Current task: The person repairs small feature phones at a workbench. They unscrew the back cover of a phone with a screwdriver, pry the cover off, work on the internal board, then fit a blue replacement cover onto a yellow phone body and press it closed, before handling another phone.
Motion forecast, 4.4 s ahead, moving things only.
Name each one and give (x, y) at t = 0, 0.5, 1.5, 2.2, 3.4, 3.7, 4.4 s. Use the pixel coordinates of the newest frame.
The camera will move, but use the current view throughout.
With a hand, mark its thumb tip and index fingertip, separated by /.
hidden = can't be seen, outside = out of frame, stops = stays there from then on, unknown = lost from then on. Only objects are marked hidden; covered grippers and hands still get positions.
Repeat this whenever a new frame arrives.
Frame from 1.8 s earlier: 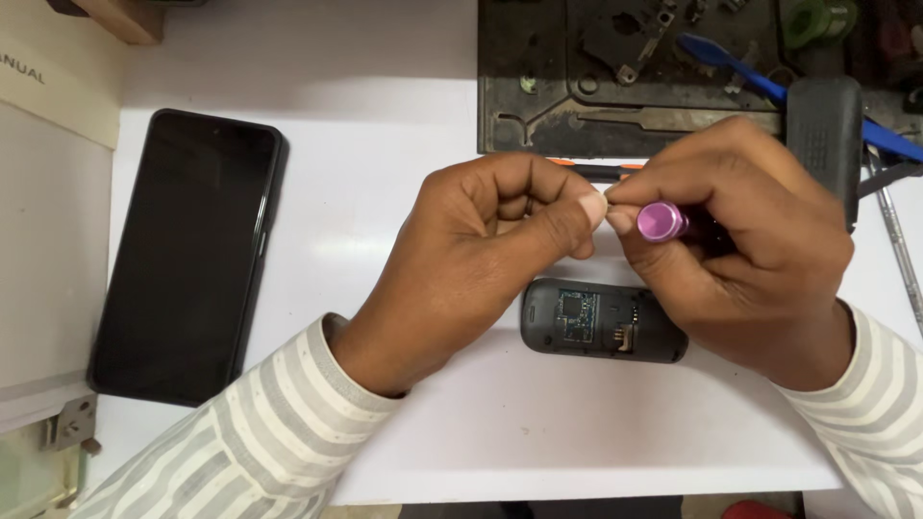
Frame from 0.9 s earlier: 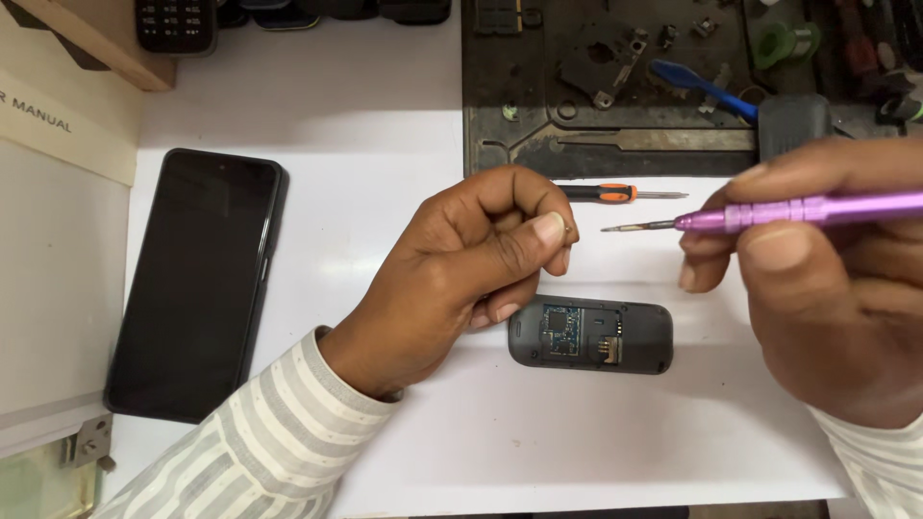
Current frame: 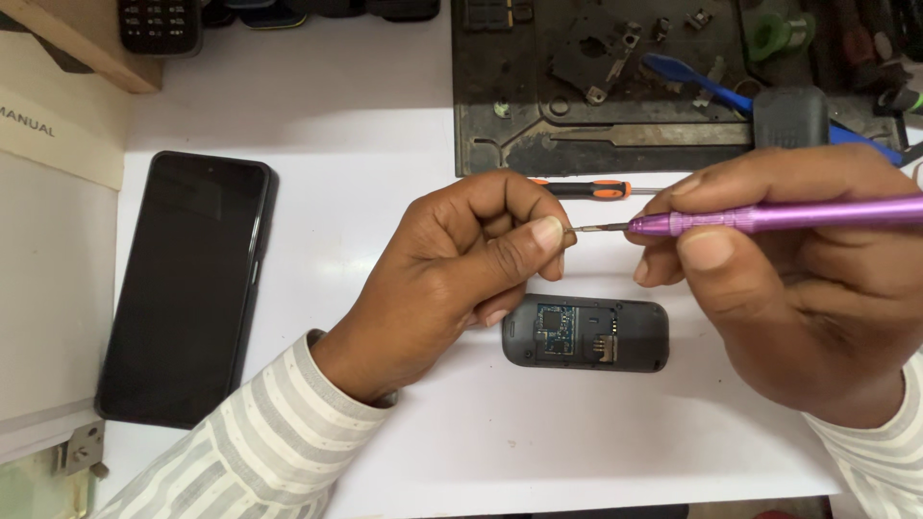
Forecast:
purple precision screwdriver: (779, 218) (777, 216) (770, 233) (712, 220) (649, 243) (668, 244) (643, 209)
dark gray feature phone body: (584, 333) (584, 333) (568, 311) (566, 311) (568, 317) (571, 318) (560, 289)
tiny screw: (570, 229) (575, 231) (614, 283) hidden hidden hidden hidden
left hand: (546, 226)/(556, 244) (545, 224)/(562, 243) (552, 360)/(546, 283) (551, 353)/(538, 294) (649, 281)/(639, 247) (651, 283)/(639, 261) (553, 307)/(529, 291)
right hand: (707, 221)/(707, 184) (717, 217)/(715, 179) (685, 254)/(686, 241) (645, 251)/(641, 241) (609, 273)/(597, 232) (666, 301)/(646, 194) (644, 222)/(642, 191)

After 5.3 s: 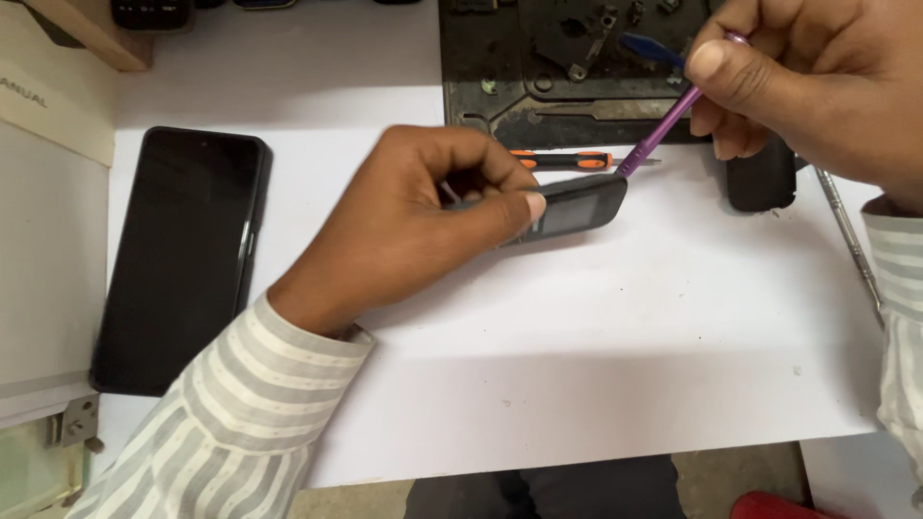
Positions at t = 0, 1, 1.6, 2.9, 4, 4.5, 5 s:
purple precision screwdriver: (672, 117) (711, 111) (705, 149) (750, 96) (729, 132) (701, 161) (697, 166)
dark gray feature phone body: (542, 212) (566, 253) (567, 242) (564, 220) (576, 226) (577, 234) (578, 233)
left hand: (533, 204)/(524, 208) (553, 301)/(548, 287) (562, 285)/(558, 223) (565, 214)/(511, 256) (573, 279)/(556, 210) (571, 286)/(562, 226) (570, 284)/(566, 217)
right hand: (703, 52)/(707, 80) (792, 14)/(763, 73) (743, 96)/(762, 96) outside/(816, 75) (779, 78)/(789, 92) (721, 123)/(748, 137) (704, 139)/(733, 149)

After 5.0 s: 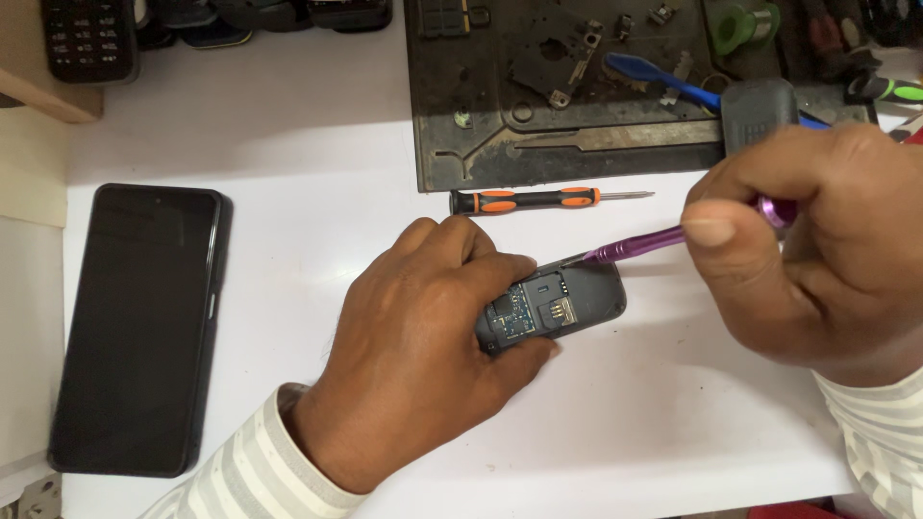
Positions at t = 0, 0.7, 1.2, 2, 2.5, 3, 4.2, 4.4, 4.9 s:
purple precision screwdriver: (672, 236) hidden hidden hidden (561, 275) (557, 277) hidden hidden hidden
dark gray feature phone body: (548, 301) (538, 317) (520, 319) stops
left hand: (541, 356)/(534, 284) (525, 352)/(513, 297) (511, 355)/(498, 300) (510, 354)/(501, 300) (510, 356)/(498, 302) (507, 355)/(498, 303) (508, 358)/(496, 297) stops
right hand: (678, 213)/(712, 215) (659, 289)/(605, 255) (653, 276)/(656, 269) (635, 272)/(660, 273) (635, 275)/(652, 252) (637, 262)/(597, 225) (653, 274)/(644, 272) (644, 267)/(611, 237) (651, 270)/(648, 264)

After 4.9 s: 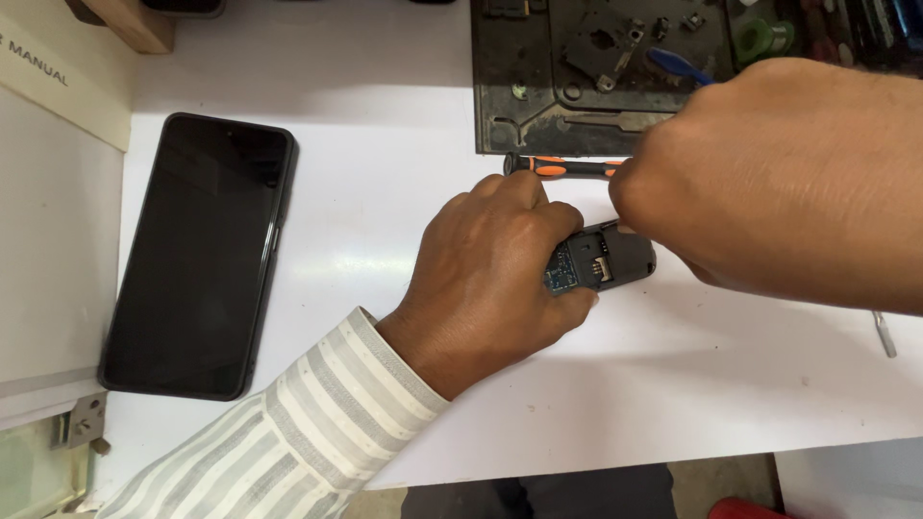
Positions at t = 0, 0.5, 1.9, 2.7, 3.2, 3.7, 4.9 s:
purple precision screwdriver: hidden hidden (705, 138) (727, 176) (727, 162) (714, 188) (830, 94)
dark gray feature phone body: (586, 259) (589, 258) (600, 256) (629, 243) (618, 234) (608, 250) (507, 203)
left hand: (573, 296)/(564, 240) (577, 295)/(568, 240) (597, 276)/(591, 231) (620, 247)/(618, 231) (608, 222)/(606, 220) (613, 243)/(614, 239) (462, 133)/(560, 131)
right hand: (714, 217)/(709, 214) (717, 221)/(697, 207) (675, 150)/(698, 108) (685, 188)/(654, 186) (699, 166)/(641, 171) (662, 195)/(634, 195) (775, 100)/(805, 81)

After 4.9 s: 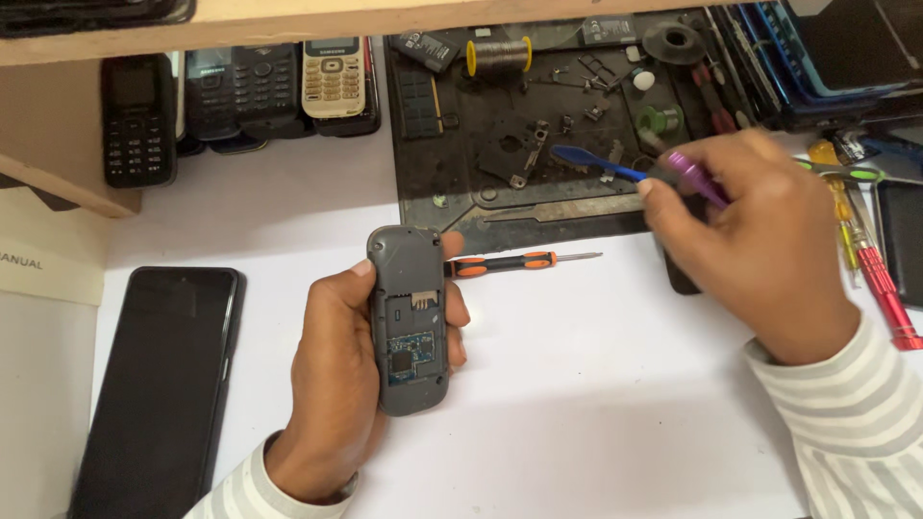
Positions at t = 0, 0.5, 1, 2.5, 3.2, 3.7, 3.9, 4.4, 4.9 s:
purple precision screwdriver: (697, 179) (706, 190) (721, 209) (593, 291) (590, 328) (583, 339) (588, 337) (594, 334) (596, 348)
dark gray feature phone body: (410, 320) (456, 324) (483, 322) (476, 300) (500, 304) (508, 322) (500, 321) (499, 299) (490, 297)
black phone back cover: (681, 267) (694, 243) (630, 213) (498, 280) (508, 298) (508, 319) (500, 319) (501, 294) (490, 294)
left hand: (356, 269)/(456, 245) (423, 269)/(480, 259) (488, 308)/(488, 275) (479, 318)/(466, 232) (457, 290)/(466, 270) (443, 279)/(469, 264) (425, 274)/(456, 260) (459, 301)/(467, 273) (445, 283)/(451, 255)
right hand: (651, 188)/(676, 168) (658, 203)/(715, 151) (693, 178)/(691, 146) (559, 315)/(536, 259) (523, 385)/(527, 338) (520, 377)/(521, 352) (535, 358)/(510, 328) (522, 369)/(515, 292) (538, 347)/(504, 300)

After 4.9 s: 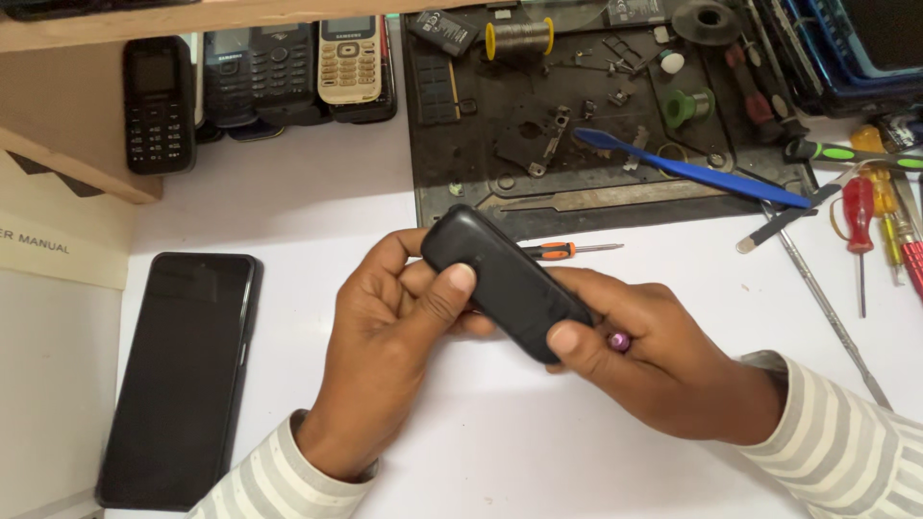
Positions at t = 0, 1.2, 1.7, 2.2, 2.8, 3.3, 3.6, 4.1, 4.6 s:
purple precision screwdriver: (619, 342) (607, 341) (607, 336) (602, 336) (592, 335) (588, 342) (584, 345) (582, 355) (582, 356)
dark gray feature phone body: (508, 287) (413, 272) (220, 101) (202, 102) (161, 104) stops
black phone back cover: (508, 284) (421, 269) (228, 99) hidden hidden hidden hidden hidden hidden
round yellow speaker with white base: hidden hidden hidden outside outside outside (642, 170) (527, 279) (514, 273)
left hand: (461, 272)/(468, 244) (415, 255)/(425, 261) (266, 137)/(157, 104) (207, 41)/(147, 35) (595, 62)/(474, 66) outside (671, 242)/(626, 107) (559, 321)/(499, 238) (542, 317)/(483, 231)
right hand: (557, 339)/(522, 291) (547, 337)/(534, 257) (554, 340)/(535, 268) (552, 342)/(531, 293) (560, 344)/(537, 311) (557, 351)/(540, 320) (563, 352)/(547, 322) (557, 360)/(552, 342) (549, 364)/(547, 344)

